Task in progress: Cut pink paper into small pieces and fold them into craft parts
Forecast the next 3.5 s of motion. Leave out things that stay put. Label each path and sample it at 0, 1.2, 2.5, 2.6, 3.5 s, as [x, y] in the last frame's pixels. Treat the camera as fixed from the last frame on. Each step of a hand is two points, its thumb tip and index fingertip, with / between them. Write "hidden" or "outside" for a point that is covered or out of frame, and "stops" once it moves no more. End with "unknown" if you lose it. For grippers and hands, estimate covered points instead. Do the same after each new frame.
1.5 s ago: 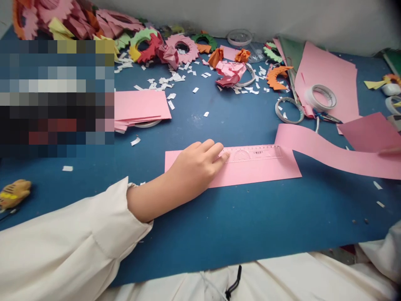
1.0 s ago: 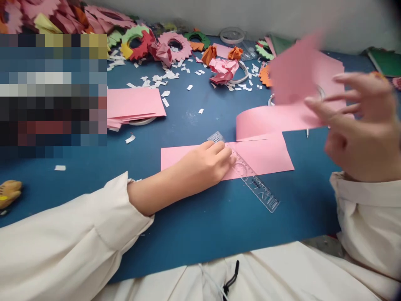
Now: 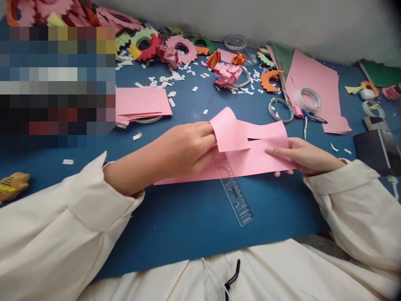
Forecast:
clear plastic ruler: [232, 187] [232, 187] [238, 179] stops
long irregular pink paper offcut: [241, 132] [200, 126] [177, 137] stops
rectangular pink paper strip: [226, 165] [195, 167] [191, 165] stops
left hand: [216, 147]/[216, 147] [209, 117]/[185, 141] [243, 195]/[237, 162] [245, 196]/[237, 161] [249, 201]/[237, 162]
right hand: [263, 152]/[264, 160] [252, 146]/[262, 155] [265, 166]/[257, 163] [264, 167]/[258, 163] [264, 173]/[257, 172]

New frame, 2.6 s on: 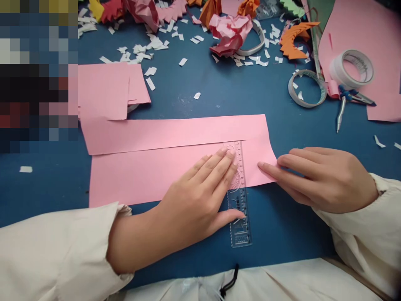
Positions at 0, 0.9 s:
left hand: [245, 214]/[238, 165] [251, 220]/[238, 167]
right hand: [274, 175]/[267, 169] [274, 183]/[264, 179]

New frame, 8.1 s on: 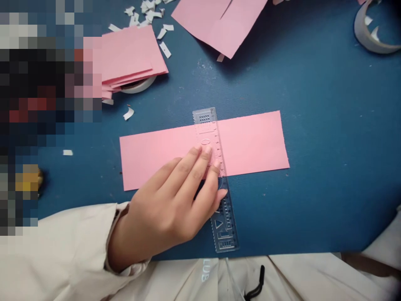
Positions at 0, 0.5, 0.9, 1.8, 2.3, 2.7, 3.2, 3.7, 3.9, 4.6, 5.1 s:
left hand: [223, 189]/[220, 167] [222, 188]/[217, 165] [219, 189]/[218, 168] [217, 186]/[218, 169] [217, 184]/[218, 168] [217, 185]/[217, 169] [216, 183]/[218, 167] [216, 183]/[218, 167] [216, 184]/[218, 167] [218, 185]/[218, 167] [223, 189]/[220, 163]

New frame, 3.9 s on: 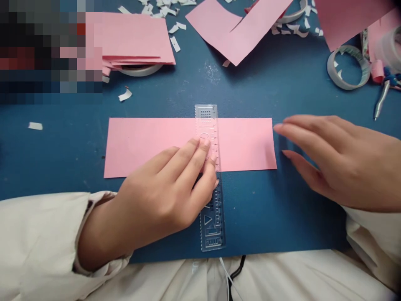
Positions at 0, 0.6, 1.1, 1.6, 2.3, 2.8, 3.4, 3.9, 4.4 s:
clear plastic ruler: [211, 178] [210, 175] [211, 176] [215, 177] [214, 176] [207, 178] [151, 181] [151, 181] [187, 179]
rectangular pink paper strip: [189, 145] [189, 145] [192, 144] [192, 143] [187, 144] [163, 141] [176, 142] [175, 142] [197, 145]
small torn pink paper squares: hidden hidden hidden hidden hidden hidden [210, 138] [207, 138] [239, 135]
left hand: [211, 178]/[215, 161] [212, 179]/[215, 160] [217, 183]/[217, 157] [220, 188]/[220, 155] [223, 189]/[220, 155] [210, 189]/[206, 162] [148, 181]/[164, 157] [148, 184]/[163, 155] [184, 184]/[193, 155]
right hand: [286, 157]/[274, 134] [283, 169]/[265, 167] [273, 152]/[258, 156] [272, 153]/[257, 158] [269, 142]/[257, 149] unknown

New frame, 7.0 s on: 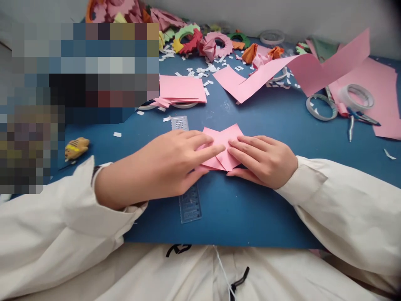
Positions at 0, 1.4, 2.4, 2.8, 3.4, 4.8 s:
small torn pink paper squares: [228, 146] [234, 135] [256, 108] [255, 107] [254, 111] [245, 132]
stack of pink paper squares: [182, 89] [183, 81] [176, 78] [177, 82] [181, 84] [237, 98]
left hand: [206, 164]/[226, 148] [199, 93]/[202, 91] [202, 100]/[202, 85] [201, 99]/[189, 91] [188, 82]/[173, 45] [236, 104]/[241, 90]
right hand: [229, 175]/[230, 152] [247, 144]/[243, 145] [267, 109]/[261, 103] [266, 110]/[259, 105] [264, 112]/[257, 107] [243, 134]/[256, 97]

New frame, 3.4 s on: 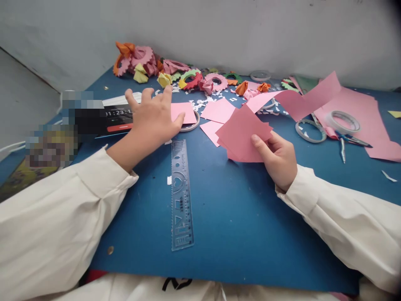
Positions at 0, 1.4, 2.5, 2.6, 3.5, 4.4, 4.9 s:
small torn pink paper squares: [244, 135] [237, 154] [265, 129] [261, 128] [247, 145] [250, 147] [249, 148]
stack of pink paper squares: [182, 113] [226, 126] [234, 114] [233, 107] [243, 138] [248, 140] [248, 141]
left hand: [187, 112]/[176, 86] [226, 131]/[229, 120] [220, 121]/[228, 120] [225, 121]/[231, 116] [226, 143]/[233, 117] [235, 132]/[241, 135] [236, 138]/[240, 141]
right hand: [253, 137]/[247, 131] [235, 156]/[245, 124] [264, 132]/[266, 124] [260, 134]/[262, 124] [237, 154]/[237, 148] [235, 158]/[234, 141] [238, 156]/[245, 137]

